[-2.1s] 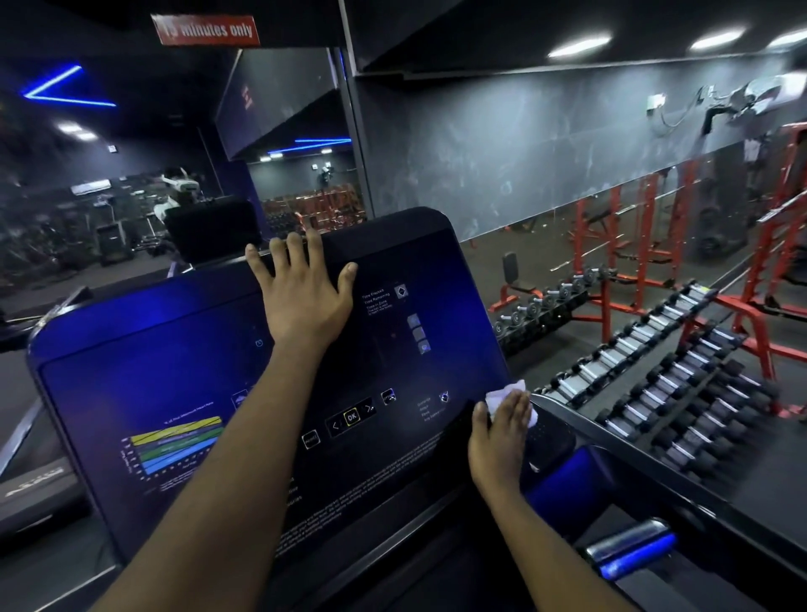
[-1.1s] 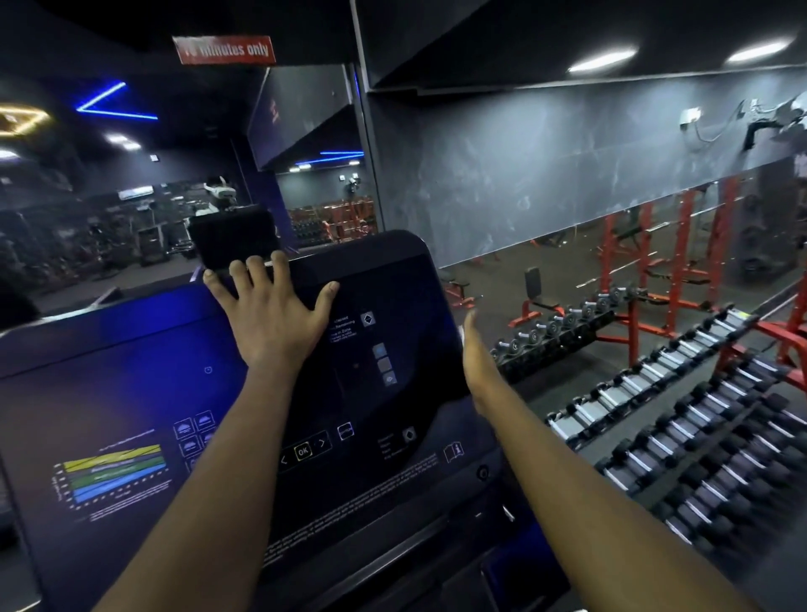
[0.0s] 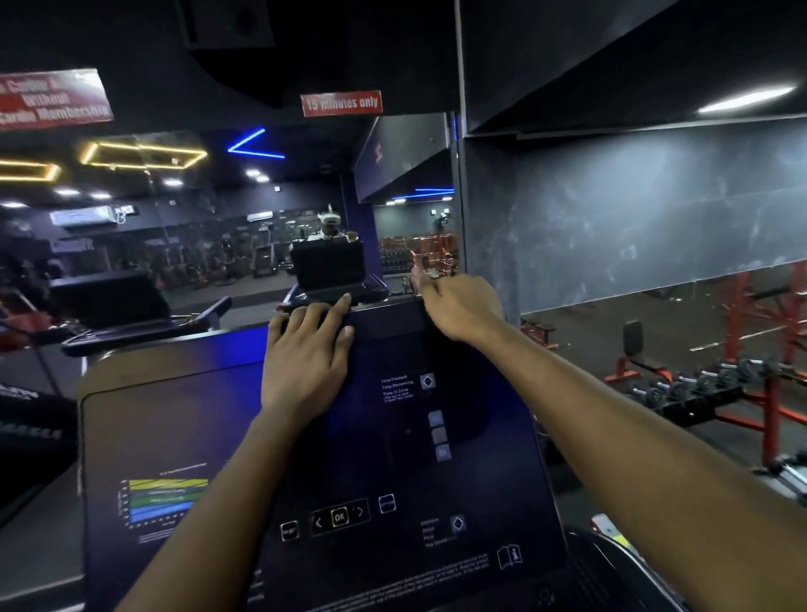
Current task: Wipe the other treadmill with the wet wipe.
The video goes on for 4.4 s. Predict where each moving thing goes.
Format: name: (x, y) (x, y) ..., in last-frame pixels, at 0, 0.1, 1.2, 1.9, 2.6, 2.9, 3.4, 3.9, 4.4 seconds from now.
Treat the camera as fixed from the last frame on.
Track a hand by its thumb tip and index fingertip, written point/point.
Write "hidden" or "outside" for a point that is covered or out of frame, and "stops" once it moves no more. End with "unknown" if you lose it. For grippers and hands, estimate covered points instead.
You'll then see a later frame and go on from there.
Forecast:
white wet wipe: hidden hidden (312, 316) (248, 327) (167, 341) (100, 356) (79, 379) (85, 433) (75, 518)
left hand: (346, 328)/(342, 300) (328, 327)/(337, 300) (226, 348)/(241, 321) (223, 325)/(229, 339) (139, 347)/(149, 352) (79, 384)/(107, 387) (68, 408)/(87, 371) (78, 466)/(83, 428) (69, 548)/(96, 550)
right hand: (415, 272)/(442, 321) (387, 276)/(419, 324) (304, 295)/(324, 313) (338, 298)/(349, 311) (338, 305)/(351, 306) (199, 334)/(210, 327) (171, 339)/(184, 344) (96, 404)/(58, 375) (130, 493)/(66, 464)

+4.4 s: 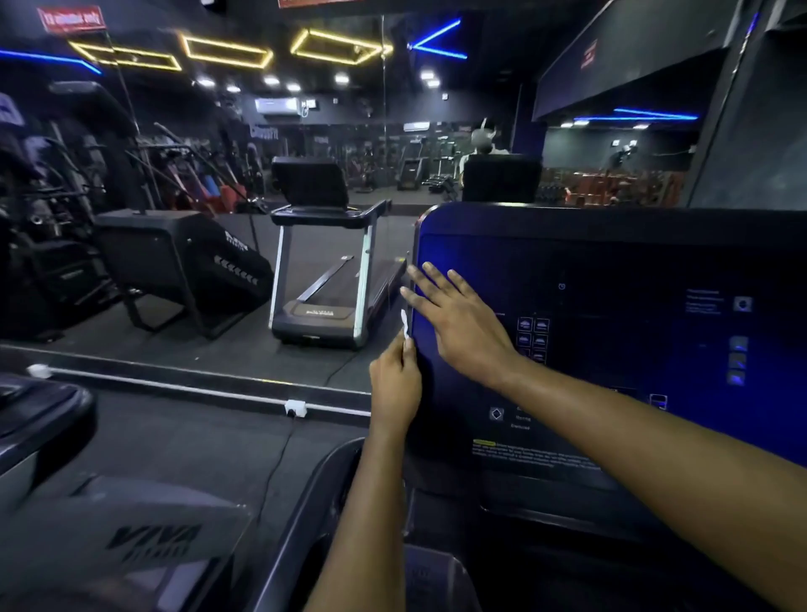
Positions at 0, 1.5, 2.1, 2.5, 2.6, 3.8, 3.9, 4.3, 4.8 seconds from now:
white wet wipe: (405, 323) (477, 520) (589, 581) (615, 571) (636, 574) (488, 547) (466, 544) outside outside
left hand: (403, 342)/(412, 351) (460, 541)/(472, 528) (580, 601)/(591, 604) (540, 572)/(553, 542) (547, 572)/(555, 535) (433, 521)/(444, 500) (413, 521)/(424, 501) outside/(346, 611) outside
right hand: (442, 319)/(407, 283) (557, 511)/(546, 454) (589, 561)/(601, 580) (618, 559)/(637, 581) (653, 572)/(656, 583) (509, 527)/(496, 527) (489, 522)/(477, 524) (384, 582)/(381, 579) outside

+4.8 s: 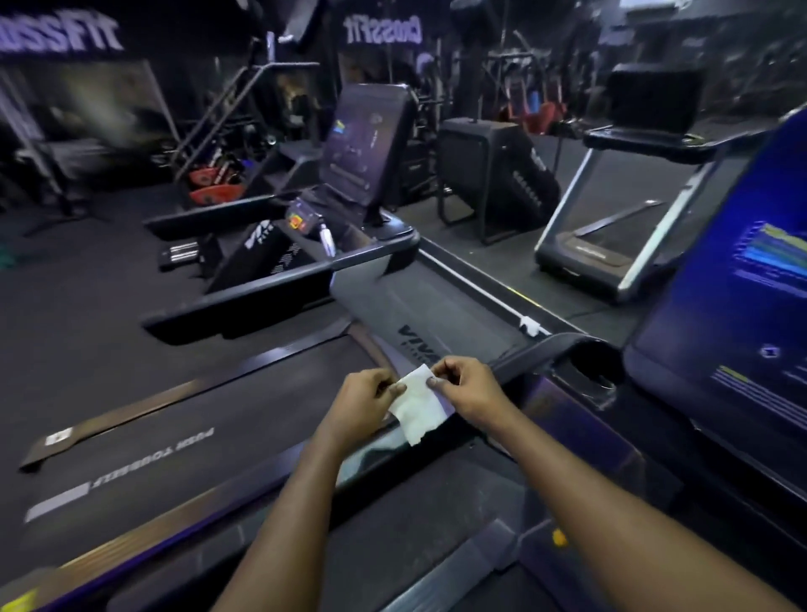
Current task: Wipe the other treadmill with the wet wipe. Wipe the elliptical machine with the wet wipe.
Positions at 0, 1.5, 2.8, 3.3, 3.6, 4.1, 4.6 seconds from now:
white wet wipe: (419, 403) outside outside outside outside outside outside
left hand: (399, 384)/(385, 402) outside outside outside outside outside outside
right hand: (430, 384)/(433, 386) outside outside outside outside outside outside

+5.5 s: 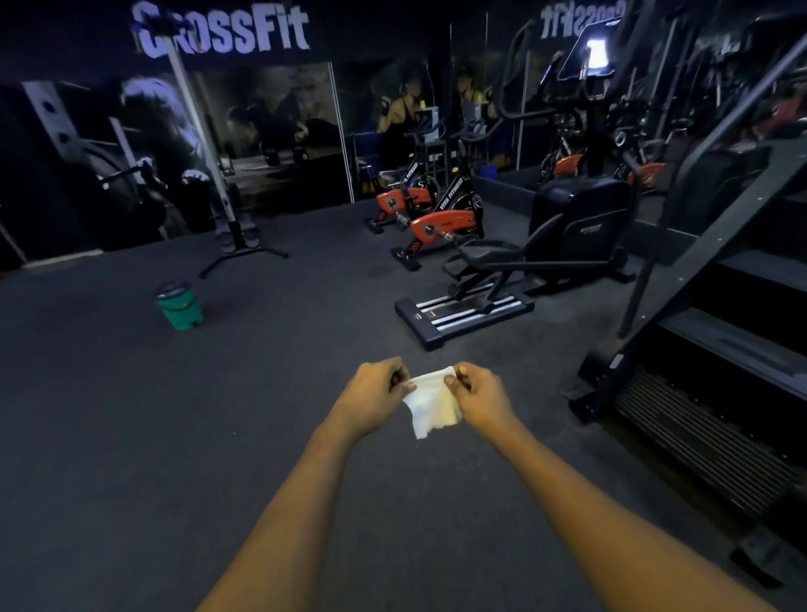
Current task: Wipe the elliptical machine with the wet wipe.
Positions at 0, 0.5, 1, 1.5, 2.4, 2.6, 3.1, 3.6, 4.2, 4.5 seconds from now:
white wet wipe: (432, 401) (440, 256) (488, 190) (539, 149) (628, 71) (624, 66) (616, 71) (620, 62) (633, 32) (634, 29)
left hand: (410, 384)/(403, 390) (424, 246)/(418, 251) (467, 183)/(465, 186) (509, 143)/(508, 145) (598, 76)/(599, 73) (608, 57)/(608, 49) (619, 46)/(614, 28) (619, 46)/(613, 29) (618, 45)/(613, 29) (624, 27)/(619, 18)
right hand: (450, 381)/(448, 391) (453, 250)/(453, 251) (496, 175)/(493, 185) (539, 151)/(546, 141) (624, 76)/(633, 64) (618, 73)/(619, 64) (612, 80)/(616, 63) (616, 73)/(620, 56) (630, 37)/(635, 23) (630, 36)/(636, 21)

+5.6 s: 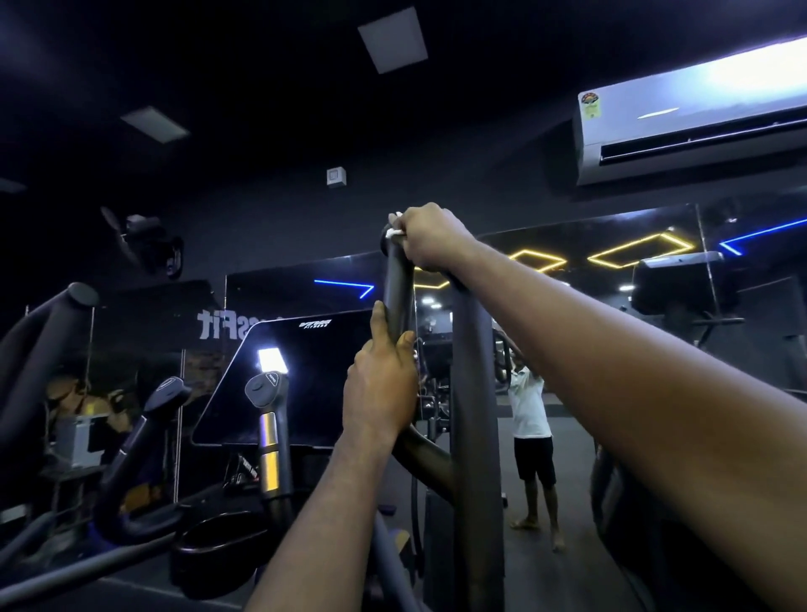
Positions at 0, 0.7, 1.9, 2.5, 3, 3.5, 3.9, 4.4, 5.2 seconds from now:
white wet wipe: (396, 228) (410, 237) (408, 268) (404, 298) (404, 304) (401, 351) (415, 432) (456, 493) (482, 606)
left hand: (406, 328)/(378, 295) (388, 326)/(353, 303) (399, 300)/(403, 264) (404, 328)/(404, 276) (400, 338)/(398, 283) (396, 392)/(398, 327) (416, 490)/(421, 409) (449, 559)/(454, 464) outside/(474, 580)
right hand: (407, 240)/(395, 239) (413, 237)/(395, 216) (443, 292)/(479, 240) (442, 291)/(481, 241) (441, 294)/(480, 242) (447, 298)/(487, 250) (453, 309)/(493, 262) (459, 354)/(501, 293) (486, 457)/(499, 392)

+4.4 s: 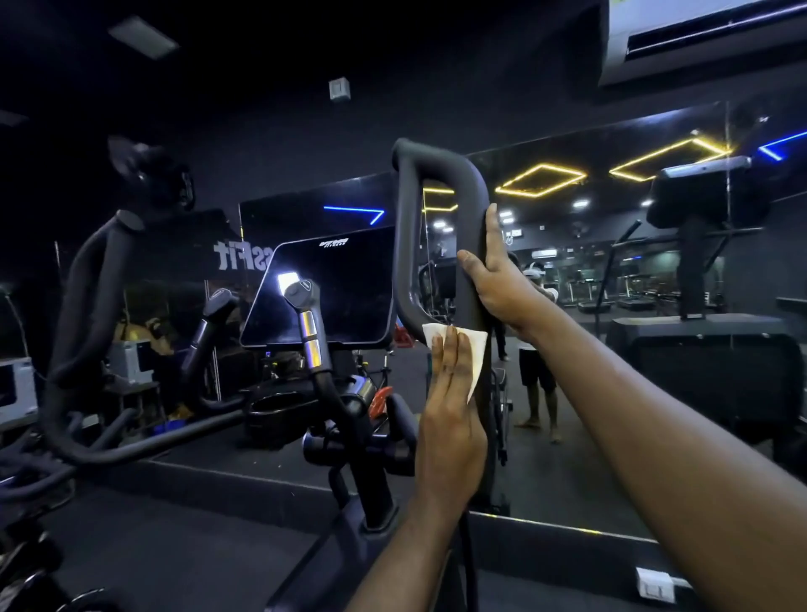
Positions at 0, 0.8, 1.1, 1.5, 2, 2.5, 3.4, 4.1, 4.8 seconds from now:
white wet wipe: (456, 352) (474, 422) (462, 451) (425, 479) (442, 474) (429, 450) (436, 471) (564, 574) (484, 410)
left hand: (451, 395)/(455, 332) (469, 459)/(468, 406) (454, 481)/(451, 425) (427, 501)/(425, 456) (432, 495)/(447, 458) (417, 456)/(440, 442) (446, 496)/(430, 450) (552, 554)/(560, 580) (492, 348)/(462, 315)
right hand: (460, 252)/(497, 199) (480, 328)/(493, 282) (483, 366)/(494, 324) (481, 378)/(493, 339) (487, 383)/(488, 349) (492, 385)/(495, 352) (489, 394)/(495, 359) (555, 551)/(548, 538) (488, 413)/(471, 403)

